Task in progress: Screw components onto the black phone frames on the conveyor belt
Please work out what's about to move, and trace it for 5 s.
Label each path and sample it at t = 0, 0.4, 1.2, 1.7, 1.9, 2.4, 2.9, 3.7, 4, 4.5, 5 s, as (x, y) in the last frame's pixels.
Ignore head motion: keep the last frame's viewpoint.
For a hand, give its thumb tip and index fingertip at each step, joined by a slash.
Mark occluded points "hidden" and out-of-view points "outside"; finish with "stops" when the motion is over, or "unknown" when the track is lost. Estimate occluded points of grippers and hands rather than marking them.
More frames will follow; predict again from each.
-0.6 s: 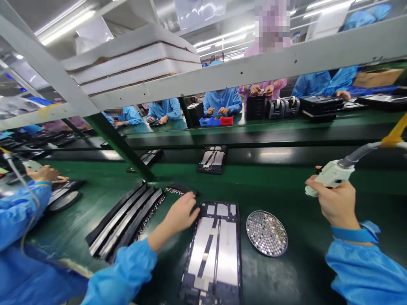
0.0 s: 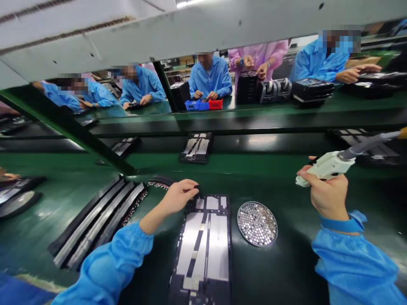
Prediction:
white electric screwdriver: (326, 167) (323, 169) (266, 190) (256, 189) (256, 189) (250, 193) (254, 190) (253, 191) (236, 192) (234, 192) (242, 191)
small black wired component: (196, 186) (223, 198) hidden hidden hidden hidden hidden hidden hidden hidden hidden
left hand: (196, 189)/(194, 196) (224, 201)/(227, 201) (223, 219)/(228, 200) (224, 219)/(227, 199) (224, 219)/(227, 199) (230, 233)/(233, 211) (232, 234)/(234, 215) stops
right hand: (299, 172)/(309, 161) (295, 173)/(305, 163) (248, 192)/(248, 183) (242, 193)/(240, 184) (241, 194)/(240, 185) (242, 197)/(241, 185) (242, 195)/(239, 185) (243, 194)/(240, 183) (229, 197)/(225, 187) (227, 197)/(224, 191) (235, 198)/(231, 185)

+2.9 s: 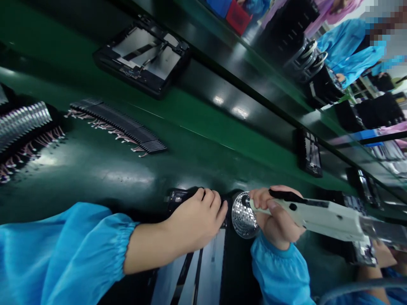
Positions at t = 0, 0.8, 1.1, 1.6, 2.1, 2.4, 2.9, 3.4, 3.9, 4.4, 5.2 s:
white electric screwdriver: (312, 215) (327, 227) (320, 232) (308, 226) (314, 223) (320, 215) (311, 210) (312, 216) (309, 256) (299, 253) (292, 254)
right hand: (271, 202)/(278, 191) (282, 208)/(289, 193) (271, 213)/(277, 200) (262, 209)/(265, 201) (270, 211)/(278, 194) (282, 205)/(287, 193) (272, 199)/(277, 190) (277, 204)/(282, 191) (252, 228)/(261, 217) (247, 227)/(254, 217) (249, 231)/(255, 219)

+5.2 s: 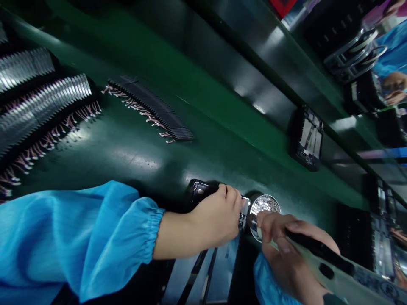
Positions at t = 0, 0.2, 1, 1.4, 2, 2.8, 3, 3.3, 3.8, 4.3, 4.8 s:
white electric screwdriver: (343, 278) (353, 279) (404, 230) (363, 203) (384, 213) (385, 218) (384, 216) (383, 215) (376, 213) (389, 221) (395, 261)
black phone frame with silver panels: (205, 254) (205, 254) (234, 178) (262, 87) (254, 79) stops
black phone frame with silver panels: (308, 137) (308, 137) (308, 137) (308, 137) (303, 129) (210, 246) stops
small black wired component: hidden hidden hidden hidden hidden hidden hidden (192, 129) (240, 171) hidden hidden
left hand: (234, 225)/(242, 202) (234, 223)/(242, 200) (210, 203)/(224, 192) (258, 132)/(261, 118) (280, 139)/(291, 130) (188, 152)/(188, 143) (185, 135)/(182, 133) (205, 137)/(199, 133) (241, 176)/(243, 171) (242, 195)/(246, 180) (233, 217)/(241, 194)
right hand: (281, 239)/(293, 229) (278, 234)/(293, 228) (369, 213)/(372, 206) (356, 197)/(345, 183) (379, 206)/(365, 196) (363, 207)/(362, 199) (360, 205)/(356, 201) (358, 204)/(359, 197) (354, 202)/(356, 193) (355, 206)/(357, 205) (328, 222)/(347, 216)

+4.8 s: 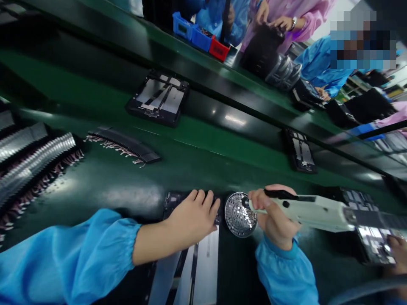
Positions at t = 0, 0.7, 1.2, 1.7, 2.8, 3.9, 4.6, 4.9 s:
white electric screwdriver: (305, 211) (282, 196) (296, 206) (271, 205) (289, 202) (283, 196) (282, 226) (264, 226)
right hand: (267, 197)/(274, 189) (253, 191)/(257, 182) (261, 198)/(265, 183) (239, 198)/(241, 188) (262, 198)/(264, 186) (255, 192)/(259, 183) (250, 214)/(256, 199) (233, 216)/(233, 202)

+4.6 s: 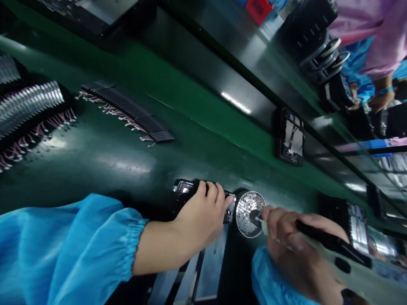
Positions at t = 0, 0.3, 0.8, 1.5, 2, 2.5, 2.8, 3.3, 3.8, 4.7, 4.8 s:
white electric screwdriver: (347, 267) (325, 264) (313, 256) (302, 257) (325, 260) outside (399, 274) (333, 205) (347, 211) (345, 215) (343, 214)
black phone frame with silver panels: (193, 250) (193, 250) (193, 250) (193, 250) (193, 250) (206, 258) (272, 142) hidden hidden hidden hidden
black phone frame with silver panels: (292, 136) (292, 136) (292, 136) (292, 136) (292, 136) (292, 136) (292, 136) (286, 127) (284, 149) (187, 223) (189, 226)
left hand: (221, 219)/(230, 196) (221, 220)/(231, 197) (222, 220)/(232, 198) (222, 222)/(232, 197) (220, 219)/(228, 201) (187, 265)/(210, 254) (209, 151)/(218, 142) (255, 139)/(260, 128) (229, 148)/(241, 141) (151, 268)/(167, 234) (166, 236)/(177, 206)
right hand: (286, 232)/(306, 221) (264, 229)/(277, 219) (257, 227)/(268, 217) (257, 227)/(265, 222) (271, 228)/(287, 211) (359, 249)/(380, 243) (357, 240)/(365, 229) (320, 197)/(319, 189) (331, 203)/(330, 193) (322, 203)/(328, 198) (321, 203)/(328, 197)

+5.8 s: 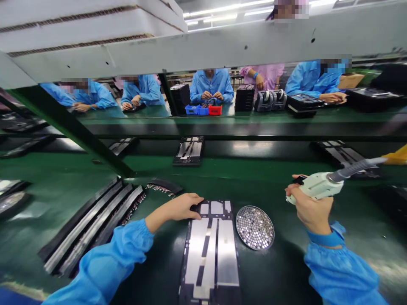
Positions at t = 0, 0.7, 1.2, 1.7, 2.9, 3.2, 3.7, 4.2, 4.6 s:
white electric screwdriver: (315, 187) (302, 186) (266, 189) (262, 188) (300, 177) (301, 178) (276, 187) (241, 187) (238, 187)
small black wired component: hidden hidden hidden (181, 187) (232, 204) hidden hidden hidden hidden
left hand: (200, 216)/(204, 201) (185, 192)/(184, 189) (183, 189)/(181, 192) (182, 190)/(184, 186) (233, 204)/(235, 206) (234, 218)/(236, 208) (233, 227)/(234, 210) (234, 229)/(235, 213) (235, 231)/(236, 213)
right hand: (289, 185)/(294, 179) (285, 193)/(283, 174) (252, 194)/(249, 184) (251, 193)/(247, 185) (278, 178)/(285, 169) (281, 177)/(286, 169) (257, 186)/(259, 177) (232, 192)/(229, 185) (230, 193)/(227, 185)

